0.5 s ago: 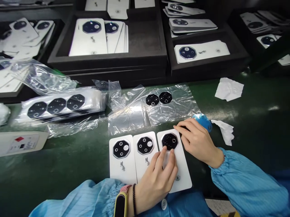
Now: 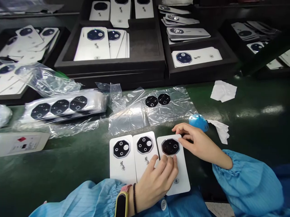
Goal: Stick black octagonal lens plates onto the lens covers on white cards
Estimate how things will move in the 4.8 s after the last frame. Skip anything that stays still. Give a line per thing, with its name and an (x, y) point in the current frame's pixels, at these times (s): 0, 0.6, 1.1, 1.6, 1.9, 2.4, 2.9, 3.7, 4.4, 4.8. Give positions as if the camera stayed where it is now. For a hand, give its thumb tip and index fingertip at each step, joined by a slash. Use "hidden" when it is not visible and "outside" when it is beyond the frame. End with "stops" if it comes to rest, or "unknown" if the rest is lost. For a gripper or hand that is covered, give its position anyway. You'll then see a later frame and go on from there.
white card with lens cover: (174, 164) (173, 167) (173, 161) (177, 166) (176, 167) (179, 166) (179, 166) (176, 189) (178, 185) (170, 183)
black octagonal lens plate: (170, 146) (170, 154) (172, 150) (175, 154) (174, 153) (176, 158) (177, 160) (176, 169) (177, 166) (171, 162)
left hand: (167, 168)/(176, 158) (169, 170)/(179, 166) (155, 148)/(160, 140) (166, 143)/(170, 155) (165, 144)/(166, 158) (167, 149)/(174, 157) (169, 152)/(173, 163) (173, 152)/(176, 167) (175, 154)/(168, 167) (169, 170)/(165, 173)
right hand: (178, 137)/(176, 137) (179, 147)/(177, 146) (182, 143)/(180, 134) (185, 152)/(179, 141) (182, 144)/(175, 142) (185, 155)/(174, 152) (183, 150)/(181, 155) (178, 156)/(190, 155) (167, 152)/(186, 154) (159, 159)/(177, 155)

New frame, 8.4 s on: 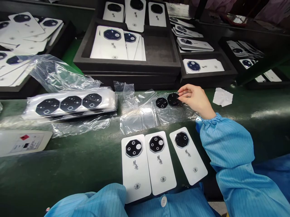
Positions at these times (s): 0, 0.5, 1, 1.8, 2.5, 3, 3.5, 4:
black octagonal lens plate: (174, 99) (176, 99) (175, 120) (152, 137) (152, 140) (151, 143) stops
right hand: (178, 98)/(178, 94) (179, 95)/(180, 89) (173, 109)/(174, 105) (157, 128)/(158, 127) (157, 131)/(159, 132) (158, 135)/(158, 139) (160, 135)/(160, 140) (162, 135)/(158, 141)

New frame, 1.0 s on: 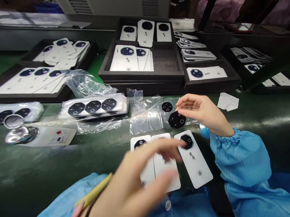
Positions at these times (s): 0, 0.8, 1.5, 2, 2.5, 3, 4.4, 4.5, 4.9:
black octagonal lens plate: (177, 120) (161, 134) (161, 139) (160, 143) stops
left hand: (157, 158)/(163, 147) (156, 132)/(153, 138) (163, 165)/(166, 161) (165, 171)/(166, 157) (165, 173)/(166, 157) (165, 172)/(166, 157) stops
right hand: (176, 112)/(177, 108) (162, 127)/(164, 127) (162, 132)/(164, 133) (164, 136)/(164, 139) (165, 136)/(165, 140) (167, 136)/(164, 141) (164, 139)/(161, 146) (164, 139)/(160, 145) (167, 141)/(158, 140)

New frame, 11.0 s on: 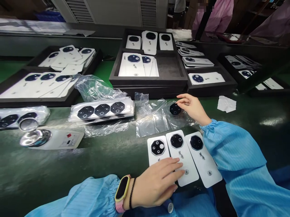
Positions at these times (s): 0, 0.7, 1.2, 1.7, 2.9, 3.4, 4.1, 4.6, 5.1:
black octagonal lens plate: (175, 109) (161, 143) (160, 142) (157, 145) stops
left hand: (175, 182)/(184, 171) (158, 145)/(154, 150) (156, 143)/(153, 149) (156, 166)/(159, 162) (154, 163)/(157, 158) (155, 162)/(158, 155) stops
right hand: (176, 104)/(175, 99) (154, 139)/(149, 139) (161, 134)/(161, 135) (160, 136)/(159, 139) (159, 137)/(156, 143) (159, 137)/(156, 143) (159, 137)/(156, 143) (160, 137)/(157, 144) (160, 139)/(157, 146)

